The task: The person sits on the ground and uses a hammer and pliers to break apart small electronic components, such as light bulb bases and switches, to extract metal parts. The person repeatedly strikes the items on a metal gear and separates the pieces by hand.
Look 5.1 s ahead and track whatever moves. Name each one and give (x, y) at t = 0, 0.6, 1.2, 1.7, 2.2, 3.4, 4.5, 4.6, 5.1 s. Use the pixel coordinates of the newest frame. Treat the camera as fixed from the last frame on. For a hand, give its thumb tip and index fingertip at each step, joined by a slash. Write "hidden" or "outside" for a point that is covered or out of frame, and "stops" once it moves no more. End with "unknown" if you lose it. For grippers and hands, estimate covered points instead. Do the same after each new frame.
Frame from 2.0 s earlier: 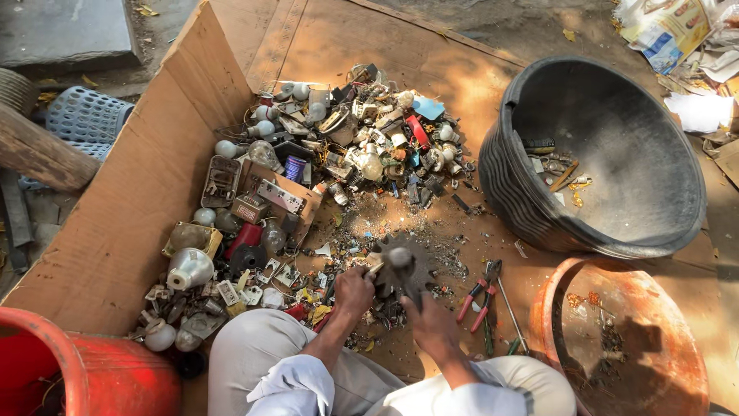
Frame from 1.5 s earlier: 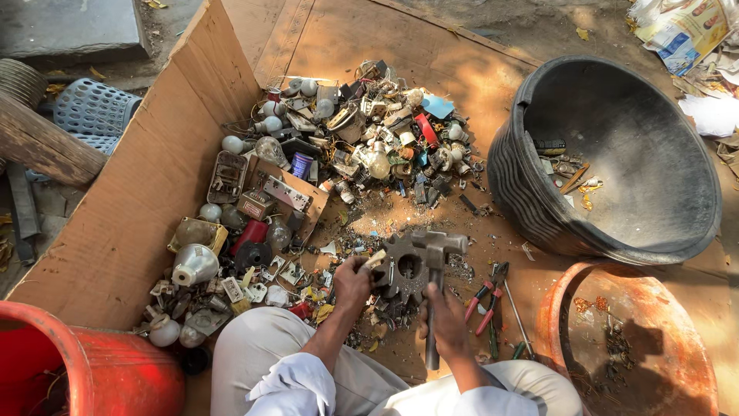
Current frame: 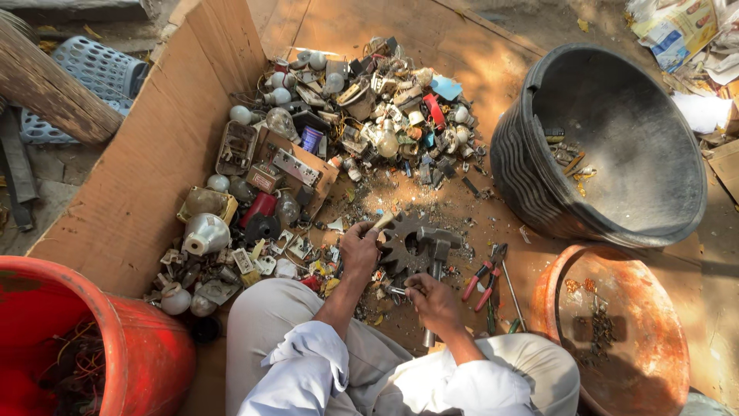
metal hammer: (435, 275) (430, 283) (453, 270) (464, 267) (430, 261) (418, 263) (411, 282) stops
small beige electrical component: (380, 224) (388, 246) (391, 247) (390, 245) (386, 242) (388, 248) (404, 291) (403, 293) (372, 274)
left hand: (375, 229)/(376, 227) (378, 247)/(380, 242) (383, 255)/(383, 252) (382, 254)/(382, 250) (378, 254)/(380, 250) (380, 254)/(380, 254) (410, 296)/(413, 283) (412, 303)/(415, 287) (383, 272)/(376, 260)
right hand: (408, 291)/(408, 284) (427, 287)/(438, 282) (446, 285)/(456, 264) (452, 282)/(461, 267) (430, 278)/(445, 257) (418, 280)/(427, 264) (400, 293)/(393, 284) (404, 294)/(393, 282) (405, 295)/(408, 271)

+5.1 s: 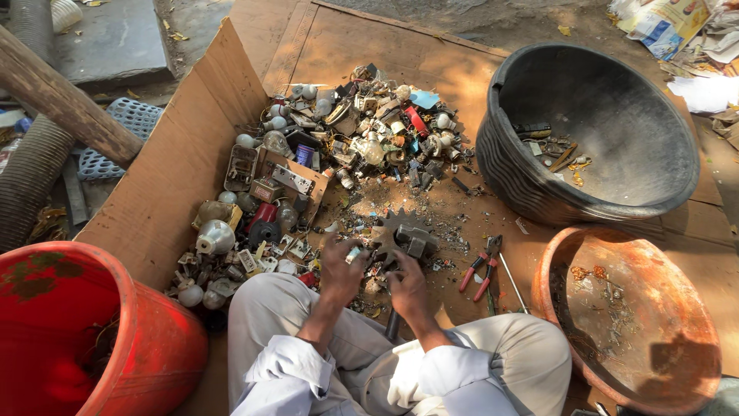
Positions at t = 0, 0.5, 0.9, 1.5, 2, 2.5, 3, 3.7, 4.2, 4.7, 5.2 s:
small beige electrical component: (353, 254) (310, 231) (359, 233) (352, 245) (358, 247) (369, 259) (382, 273) (383, 283) (362, 272) (364, 271) (377, 267)
green-handled screwdriver: (491, 300) (491, 300) (491, 300) (491, 300) (488, 290) (453, 275) (445, 276) (394, 291) (375, 289) (377, 290) (408, 281)
left hand: (363, 253)/(356, 242) (312, 223)/(318, 216) (360, 233)/(355, 223) (352, 225)/(347, 220) (358, 253)/(362, 250) (380, 288)/(375, 289) (375, 280)/(378, 276) (373, 260)/(383, 264) (349, 258)/(361, 262) (354, 257)/(364, 258) (383, 267)/(386, 260)
right hand: (387, 275)/(389, 253) (373, 286)/(374, 277) (504, 246)/(509, 243) (475, 289)/(480, 291) (479, 280)/(495, 280) (443, 283)/(453, 284) (439, 286)/(435, 281) (381, 292)/(383, 289) (379, 303)/(373, 286) (378, 300)/(372, 294) (402, 289)/(401, 277)

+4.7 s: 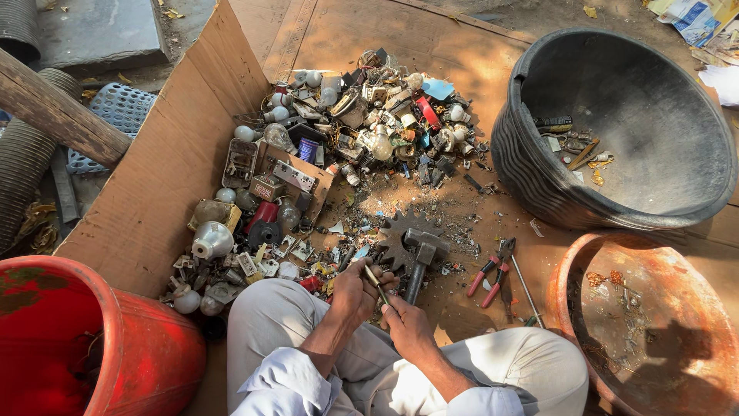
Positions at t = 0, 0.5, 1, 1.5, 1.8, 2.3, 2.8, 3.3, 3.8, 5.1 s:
metal hammer: (416, 275) (416, 275) (416, 275) (416, 275) (416, 275) (416, 275) (416, 275) (416, 275) (417, 278) (417, 258)
small beige electrical component: (371, 275) (384, 272) (387, 274) (367, 274) (366, 274) (388, 281) (387, 279) (367, 254) (376, 242) (388, 237)
green-handled screwdriver: (385, 296) (417, 286) (402, 292) (383, 295) (384, 294) (396, 299) (399, 300) (397, 286) (380, 313) (380, 313)
left hand: (360, 260)/(370, 260) (390, 273)/(394, 265) (376, 265)/(385, 259) (358, 254)/(364, 249) (361, 253)/(364, 248) (389, 277)/(394, 264) (391, 279)/(394, 272) (367, 250)/(373, 240) (376, 244)/(380, 237) (385, 245)/(386, 242)
right hand: (385, 306)/(379, 299) (410, 295)/(410, 282) (392, 292)/(396, 281) (389, 310)/(387, 292) (392, 309)/(390, 292) (397, 306)/(395, 295) (399, 310)/(396, 303) (404, 298)/(402, 282) (409, 286)/(420, 278) (407, 267)/(419, 254)

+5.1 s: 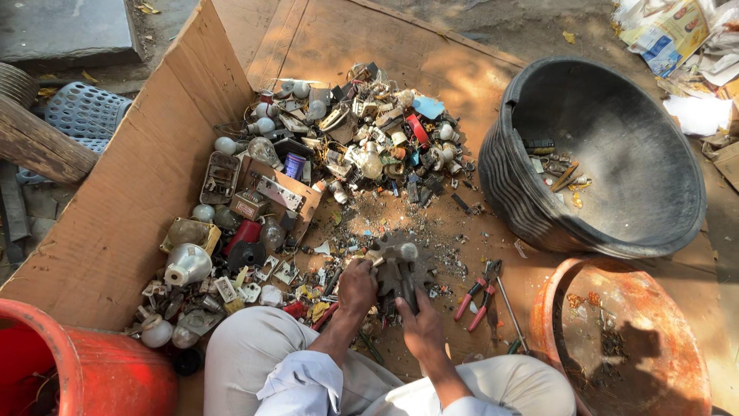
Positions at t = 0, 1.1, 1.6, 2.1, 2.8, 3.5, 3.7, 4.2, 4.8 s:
metal hammer: (406, 283) (402, 282) (412, 284) (409, 288) (413, 284) (423, 287) (417, 280) (403, 281) (417, 284)
right hand: (399, 298)/(410, 283) (396, 300)/(409, 292) (404, 299)/(417, 284) (403, 306)/(417, 292) (406, 297)/(419, 279) (412, 299)/(426, 283) (409, 296)/(418, 286) (399, 305)/(415, 297) (408, 299)/(412, 294)

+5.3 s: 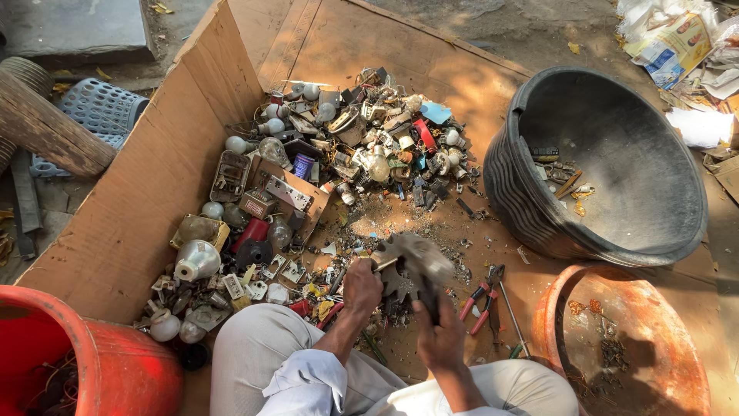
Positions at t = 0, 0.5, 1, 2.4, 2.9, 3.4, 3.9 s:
metal hammer: (428, 287) (430, 285) (409, 285) (415, 288) (412, 287) (430, 317) (423, 333)
small beige electrical component: (383, 263) (384, 261) (379, 262) (385, 268) (377, 263) (391, 262) (404, 302)
left hand: (374, 273)/(374, 269) (379, 275)/(377, 270) (382, 273)/(374, 267) (376, 276)/(373, 266) (375, 275)/(374, 268) (380, 264)/(384, 258) (386, 296)/(396, 292)
right hand: (420, 306)/(429, 294) (422, 302)/(430, 283) (405, 301)/(408, 302) (407, 301)/(419, 287) (406, 303)/(418, 290) (422, 308)/(421, 315) (413, 312)/(412, 297)

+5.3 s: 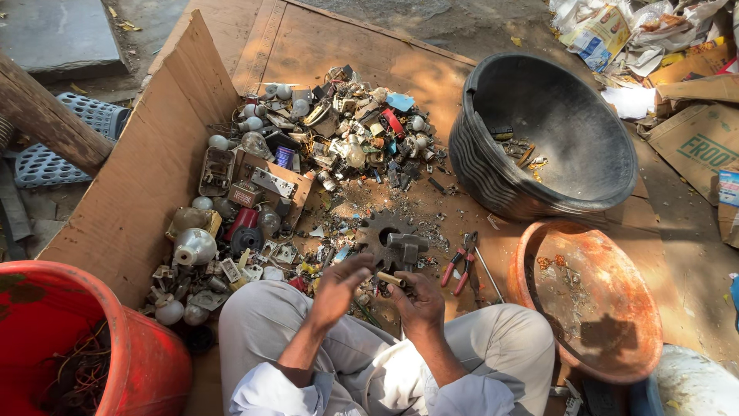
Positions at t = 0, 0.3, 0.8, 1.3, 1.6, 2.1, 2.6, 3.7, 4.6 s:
small beige electrical component: (389, 278) (396, 286) (399, 285) (399, 287) (401, 281) (401, 283) (396, 280) (371, 270) (313, 242)
left hand: (365, 272)/(370, 257) (387, 288)/(396, 282) (388, 288)/(399, 289) (391, 295)/(399, 296) (389, 291)/(396, 288) (383, 288)/(394, 280) (381, 281)/(385, 278) (368, 275)/(371, 259) (307, 241)/(304, 234)
right hand: (392, 288)/(395, 276) (389, 290)/(393, 279) (391, 289)/(395, 282) (389, 290)/(399, 287) (413, 277)/(403, 271) (413, 274)/(406, 285) (412, 276)/(409, 280) (386, 274)/(387, 261) (333, 294)/(344, 302)

